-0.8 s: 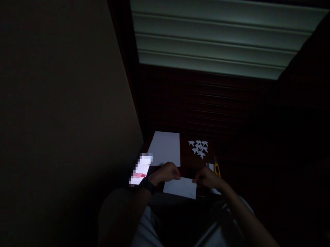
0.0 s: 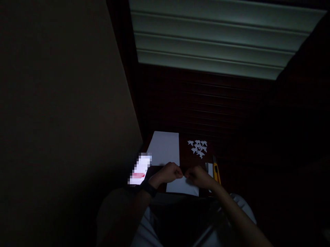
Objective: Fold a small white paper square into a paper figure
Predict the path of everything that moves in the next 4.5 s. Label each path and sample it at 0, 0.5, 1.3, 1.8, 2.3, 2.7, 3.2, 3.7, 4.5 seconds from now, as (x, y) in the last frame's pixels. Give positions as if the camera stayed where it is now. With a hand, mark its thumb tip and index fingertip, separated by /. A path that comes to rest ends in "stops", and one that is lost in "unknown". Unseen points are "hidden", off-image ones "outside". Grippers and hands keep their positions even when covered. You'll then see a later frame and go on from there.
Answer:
small folded white paper: (183, 185) (181, 179) (192, 174) (186, 178) (186, 182) (189, 177) stops
left hand: (182, 176)/(182, 177) (180, 173)/(180, 174) (175, 177)/(176, 178) (187, 171)/(187, 172) (183, 173)/(184, 175) (176, 174)/(178, 177) (188, 173)/(187, 164) (188, 184)/(193, 168) (184, 177)/(193, 168)
right hand: (192, 178)/(187, 179) (203, 170)/(201, 172) (202, 161)/(201, 165) (192, 166)/(191, 169) (194, 166)/(194, 171) (197, 166)/(197, 168) (196, 166)/(194, 168) (196, 167)/(194, 167) (195, 171)/(193, 175)

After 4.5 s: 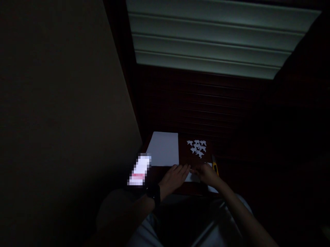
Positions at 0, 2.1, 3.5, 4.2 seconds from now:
small folded white paper: (189, 176) (184, 166) stops
left hand: (184, 177)/(192, 168) (188, 177)/(178, 158) (187, 177)/(182, 164) (180, 172)/(181, 164)
right hand: (194, 171)/(193, 174) (189, 168)/(188, 174) stops

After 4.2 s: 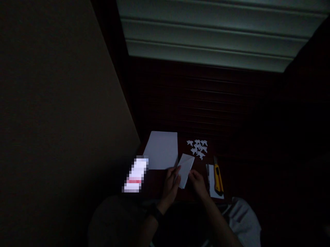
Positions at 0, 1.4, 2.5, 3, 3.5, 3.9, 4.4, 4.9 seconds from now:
small folded white paper: (185, 170) (183, 179) (185, 177) (182, 173) (183, 182) stops
left hand: (180, 176)/(181, 167) (178, 177)/(179, 175) (177, 173)/(178, 171) (176, 172)/(176, 170) (179, 176)/(178, 173) stops
right hand: (191, 172)/(188, 176) (188, 178)/(185, 175) (190, 175)/(187, 170) (188, 178)/(185, 172) (188, 175)/(186, 169) (188, 175)/(187, 175) stops

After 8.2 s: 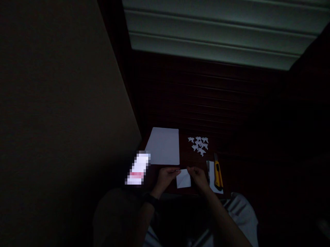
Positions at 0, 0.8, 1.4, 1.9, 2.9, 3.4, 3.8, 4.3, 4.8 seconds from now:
small folded white paper: (184, 178) (183, 179) (182, 177) (182, 176) (182, 174) (180, 185) (179, 187) (180, 187) (178, 183)
left hand: (180, 172)/(180, 169) (178, 171)/(179, 170) (177, 170)/(178, 169) (176, 169)/(177, 168) (176, 168)/(176, 167) (179, 171)/(179, 177) (181, 172)/(178, 176) (180, 170)/(178, 175) (178, 168)/(176, 173)

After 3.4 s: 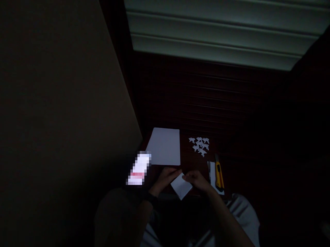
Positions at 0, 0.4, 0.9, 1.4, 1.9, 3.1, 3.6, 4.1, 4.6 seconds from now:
small folded white paper: (181, 186) (180, 188) (181, 187) (179, 184) (180, 188) (179, 184) (183, 176) (184, 178) (182, 187)
right hand: (185, 177)/(187, 182) (184, 178)/(185, 184) (185, 178)/(185, 183) (190, 176)/(191, 181) (183, 176)/(183, 179) (194, 175)/(192, 177) (190, 169)/(189, 174) (191, 169)/(188, 173) (186, 175)/(185, 179)

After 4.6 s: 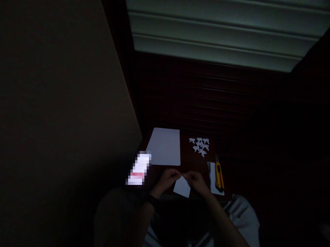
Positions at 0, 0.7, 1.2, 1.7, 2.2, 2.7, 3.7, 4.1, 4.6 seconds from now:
small folded white paper: (182, 187) (188, 187) (189, 186) (190, 181) (186, 183) (188, 179) (184, 169) stops
left hand: (182, 174)/(182, 177) (181, 177)/(182, 179) (180, 176)/(181, 179) (179, 172)/(181, 176) (184, 178)/(181, 183) (182, 173)/(182, 179) (175, 167)/(176, 169) (173, 165)/(177, 169) (179, 172)/(179, 167)
right hand: (186, 175)/(185, 180) (187, 174)/(188, 179) (188, 173)/(189, 178) (190, 170)/(191, 175) (188, 172)/(187, 173) (192, 168)/(189, 171) (192, 178)/(192, 163) (191, 178)/(190, 167) (195, 173)/(191, 167)

